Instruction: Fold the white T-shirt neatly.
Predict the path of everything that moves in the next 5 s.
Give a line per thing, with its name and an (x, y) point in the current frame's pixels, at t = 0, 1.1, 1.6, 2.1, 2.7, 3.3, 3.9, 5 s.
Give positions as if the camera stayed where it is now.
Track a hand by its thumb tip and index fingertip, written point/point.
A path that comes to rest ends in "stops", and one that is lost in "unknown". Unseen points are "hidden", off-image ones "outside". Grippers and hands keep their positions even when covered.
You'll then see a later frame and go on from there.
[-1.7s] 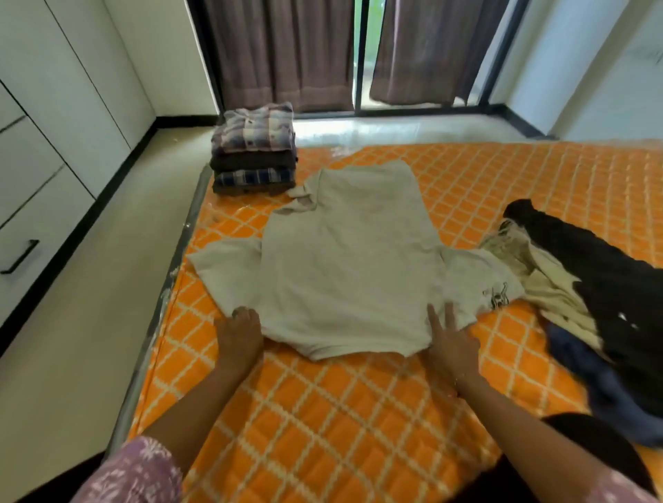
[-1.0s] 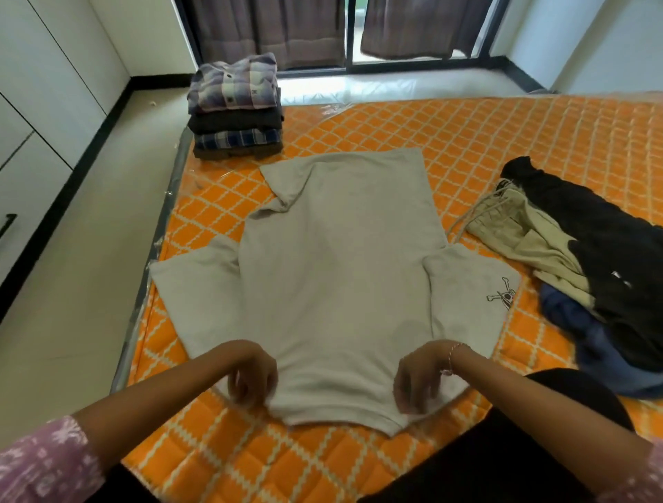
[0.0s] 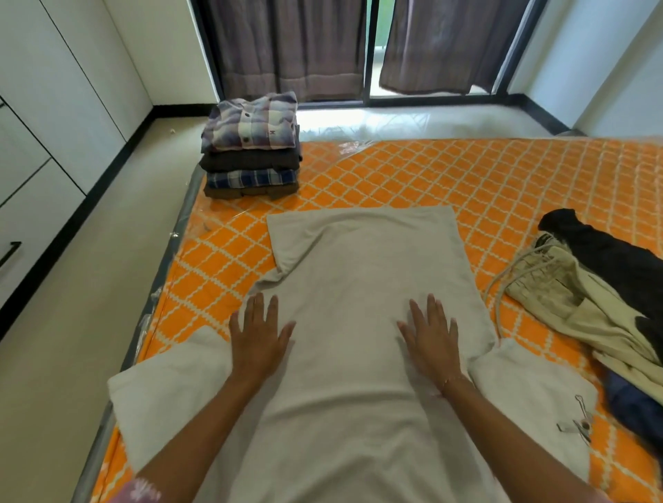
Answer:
white T-shirt with red print: (354, 358) (358, 309) (354, 321) (362, 353) (376, 382) (400, 410) (410, 415) (407, 389)
left hand: (288, 304)/(270, 298) (280, 198)/(268, 188) (289, 256)/(274, 242) (164, 373)/(145, 366) (327, 477)/(326, 401) (259, 494)/(268, 460) outside (362, 446)/(345, 406)
right hand: (403, 314)/(415, 296) (458, 208)/(463, 201) (356, 249)/(370, 233) (268, 328)/(275, 299) (333, 362)/(322, 363) (385, 385)/(379, 383) (439, 410)/(438, 410) (393, 389)/(408, 366)

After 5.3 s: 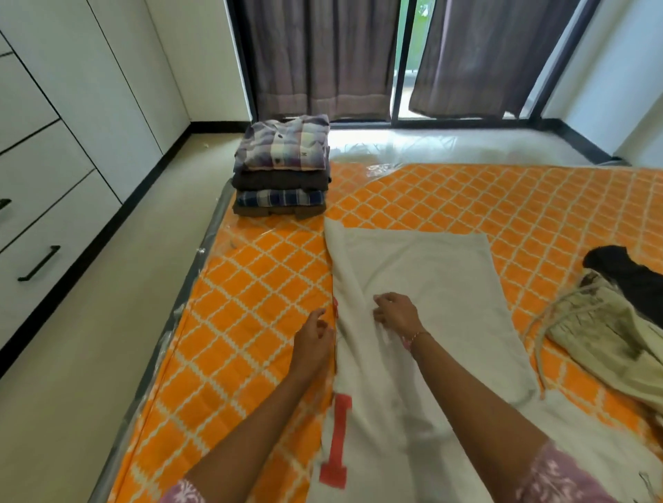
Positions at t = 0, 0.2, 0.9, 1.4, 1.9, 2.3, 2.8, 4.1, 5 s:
white T-shirt with red print: (425, 394) (414, 356) (410, 335) (414, 338) (418, 364) (418, 392) (430, 425) (442, 449) (449, 435)
left hand: (330, 322)/(324, 307) (322, 280)/(328, 276) (358, 235)/(350, 241) (354, 227)/(340, 223) (347, 302)/(340, 313) (346, 345)/(335, 356) (397, 493)/(368, 442) (416, 462)/(398, 413) (602, 438)/(599, 465)
right hand: (374, 296)/(373, 306) (349, 259)/(344, 284) (382, 241)/(377, 236) (398, 238)/(408, 220) (388, 308)/(394, 323) (404, 334)/(406, 336) (455, 430)/(465, 423) outside/(407, 493) (610, 469)/(609, 460)

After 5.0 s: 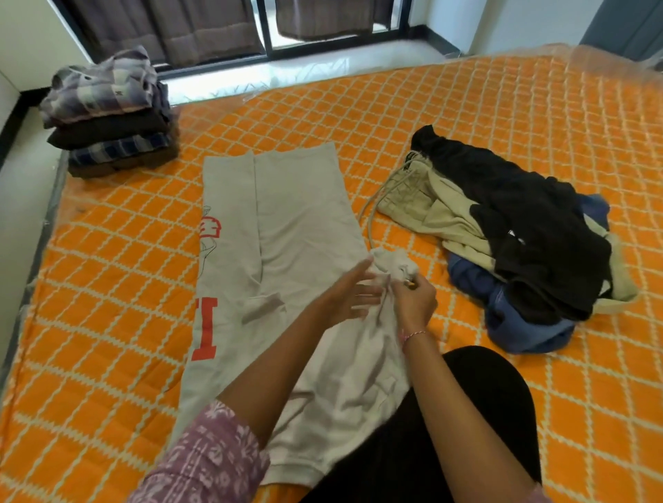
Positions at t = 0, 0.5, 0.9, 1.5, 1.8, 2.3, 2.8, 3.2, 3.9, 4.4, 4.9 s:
white T-shirt with red print: (290, 301) (256, 312) (235, 321) (230, 314) (243, 319) (243, 312) (256, 293) (262, 263) (266, 240) (264, 257) (248, 264)
left hand: (379, 261)/(386, 282) (207, 316)/(216, 307) (149, 333)/(156, 319) (204, 364)/(199, 315) (203, 349)/(188, 344) (231, 365)/(210, 334) (254, 277)/(252, 259) (295, 196)/(292, 194) (275, 184)/(281, 184) (251, 192)/(259, 197) (257, 253)/(258, 263)
right hand: (397, 283)/(397, 278) (233, 384)/(226, 353) (219, 400)/(212, 373) (224, 323)/(215, 332) (249, 354)/(248, 340) (259, 346)/(266, 316) (286, 252)/(289, 246) (294, 176)/(300, 190) (277, 132)/(274, 139) (270, 186)/(272, 173) (241, 271)/(264, 250)

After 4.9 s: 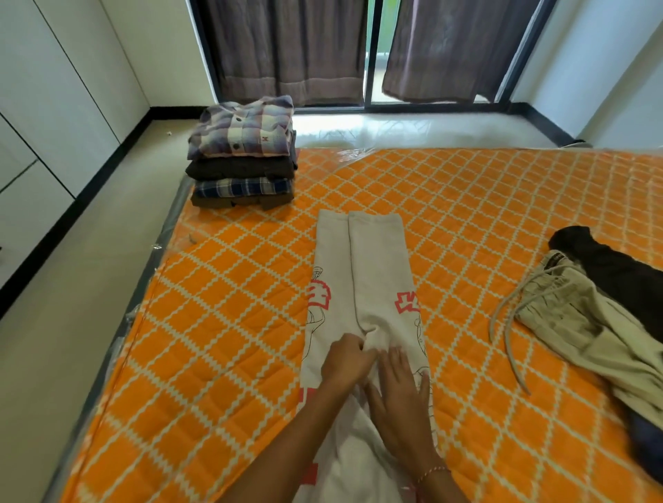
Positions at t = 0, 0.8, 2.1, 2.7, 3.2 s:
white T-shirt with red print: (365, 358) (366, 442) (361, 400) (363, 323) (362, 341)
left hand: (373, 343)/(371, 354) (348, 482)/(333, 483) (351, 348)/(334, 312) (334, 226)/(330, 224) (324, 270)/(334, 249)
right hand: (373, 381)/(382, 341) outside/(346, 501) (369, 347)/(383, 314) (383, 226)/(391, 231) (415, 266)/(412, 256)

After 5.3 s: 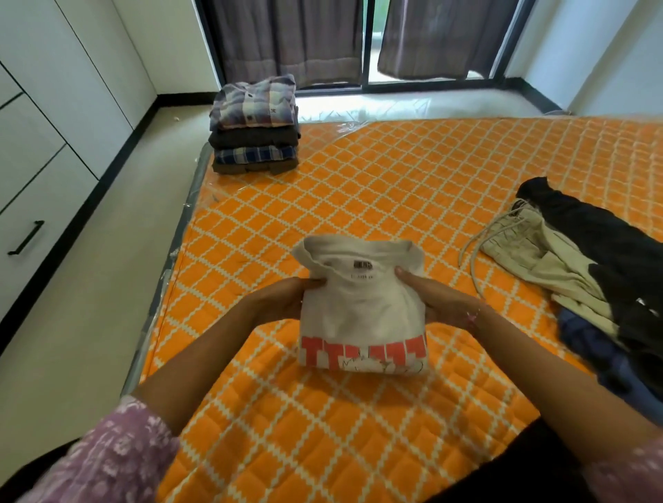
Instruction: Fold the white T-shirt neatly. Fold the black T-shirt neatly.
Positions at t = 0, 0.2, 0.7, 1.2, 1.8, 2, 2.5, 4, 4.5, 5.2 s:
white T-shirt with red print: (363, 309) (358, 307) (364, 305) (366, 312) (367, 312) (364, 313) (273, 227) (247, 209) stops
black Deadpool T-shirt: (611, 254) (611, 254) (611, 254) (611, 254) (611, 254) (611, 254) (611, 254) (611, 254) (659, 291) (530, 252)
left hand: (326, 282)/(332, 291) (331, 275)/(329, 285) (316, 265)/(319, 272) (320, 317)/(306, 312) (336, 306)/(331, 301) (328, 308)/(319, 290) (232, 218)/(228, 203) (449, 265)/(430, 227) (598, 291)/(594, 263) (516, 225)/(527, 226)
right hand: (397, 271)/(383, 285) (402, 266)/(393, 281) (425, 296)/(420, 294) (415, 331)/(429, 324) (397, 300)/(395, 306) (392, 304)/(392, 296) (295, 212)/(299, 198) (526, 319)/(525, 298) outside (537, 285)/(579, 263)

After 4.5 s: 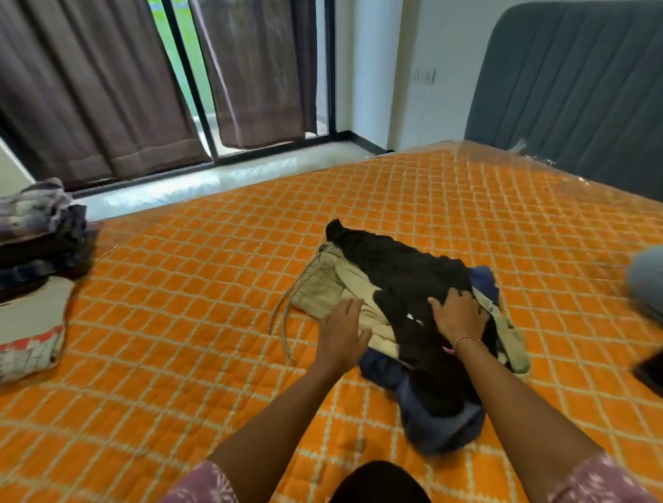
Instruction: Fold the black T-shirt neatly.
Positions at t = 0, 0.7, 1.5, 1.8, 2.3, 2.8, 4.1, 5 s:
black Deadpool T-shirt: (423, 301) (250, 329) outside outside outside outside outside outside
left hand: (366, 323)/(360, 296) (212, 307)/(214, 308) outside outside outside outside outside outside
right hand: (438, 294)/(450, 290) (303, 342)/(335, 306) outside outside outside outside (8, 183)/(45, 205) (37, 46)/(110, 88)

